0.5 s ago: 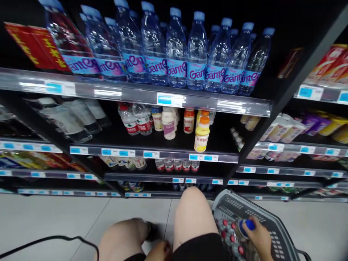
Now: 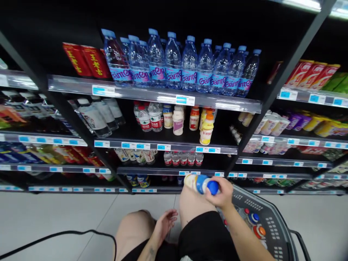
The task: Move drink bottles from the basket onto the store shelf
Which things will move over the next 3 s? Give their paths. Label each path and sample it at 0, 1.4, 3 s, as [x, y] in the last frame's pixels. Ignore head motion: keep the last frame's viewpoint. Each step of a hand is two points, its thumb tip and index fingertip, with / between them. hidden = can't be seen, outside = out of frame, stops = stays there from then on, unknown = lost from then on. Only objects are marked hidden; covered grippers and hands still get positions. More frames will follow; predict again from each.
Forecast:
blue-capped milk drink bottle: [200, 184] [173, 199] [175, 199]
left hand: [173, 210]/[176, 213] [171, 216]/[180, 205] [176, 219]/[183, 210]

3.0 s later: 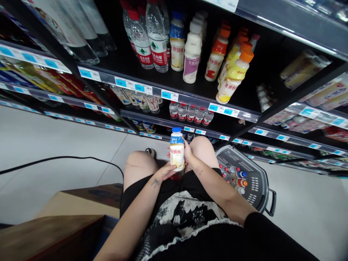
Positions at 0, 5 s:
left hand: [176, 167]/[183, 160] [167, 160]/[180, 162]

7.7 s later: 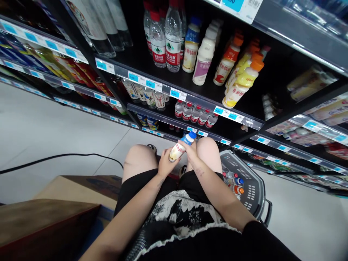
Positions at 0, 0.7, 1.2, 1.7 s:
blue-capped milk drink bottle: [182, 147] [181, 131] [180, 53] [185, 55]
left hand: [179, 157]/[174, 147] [151, 150]/[138, 144] [149, 147]/[139, 142] [149, 146]/[139, 142]

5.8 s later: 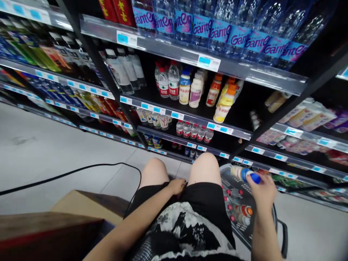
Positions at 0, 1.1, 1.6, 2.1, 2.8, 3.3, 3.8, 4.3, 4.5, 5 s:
blue-capped milk drink bottle: [245, 175] [181, 167] [188, 171] [185, 175] [184, 177] [184, 177] [184, 180] [182, 186] stops
left hand: [188, 185]/[188, 184] [171, 168]/[181, 171] [180, 183]/[183, 174] [176, 180]/[184, 186] [185, 194]/[188, 189] [188, 192]/[189, 184] [185, 194]/[188, 189] [178, 212]/[189, 201] stops
right hand: [249, 175]/[253, 173] [190, 166]/[181, 167] [183, 172]/[184, 168] [179, 180]/[181, 170] [178, 181]/[184, 168] [176, 182]/[185, 166] [180, 184]/[185, 169] [182, 187]/[181, 178] [182, 190]/[181, 179] [181, 192]/[180, 180]

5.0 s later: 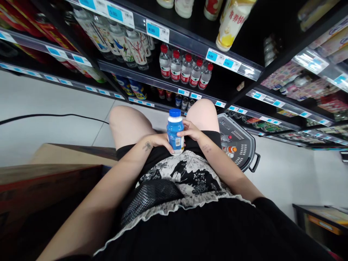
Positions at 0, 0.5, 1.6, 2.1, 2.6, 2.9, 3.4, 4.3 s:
blue-capped milk drink bottle: [176, 132] [176, 132] [181, 123] [183, 119] [177, 117] [175, 90] outside outside
left hand: [174, 153]/[184, 145] [173, 154]/[184, 144] [184, 138]/[181, 129] [173, 129]/[169, 119] [169, 127]/[166, 115] [163, 124]/[158, 110] [158, 124]/[157, 119] [160, 122]/[162, 120]
right hand: [176, 136]/[173, 125] [176, 136]/[173, 125] [184, 112]/[182, 111] [176, 120]/[181, 116] [171, 120]/[176, 116] [169, 93]/[178, 87] outside [145, 0]/outside

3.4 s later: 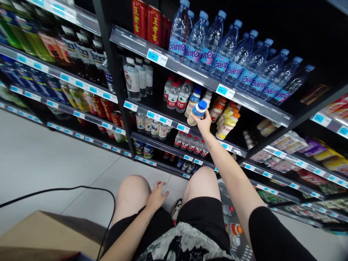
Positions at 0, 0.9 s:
blue-capped milk drink bottle: [197, 113] [190, 107]
right hand: [192, 114]/[201, 107] [182, 118]/[192, 117]

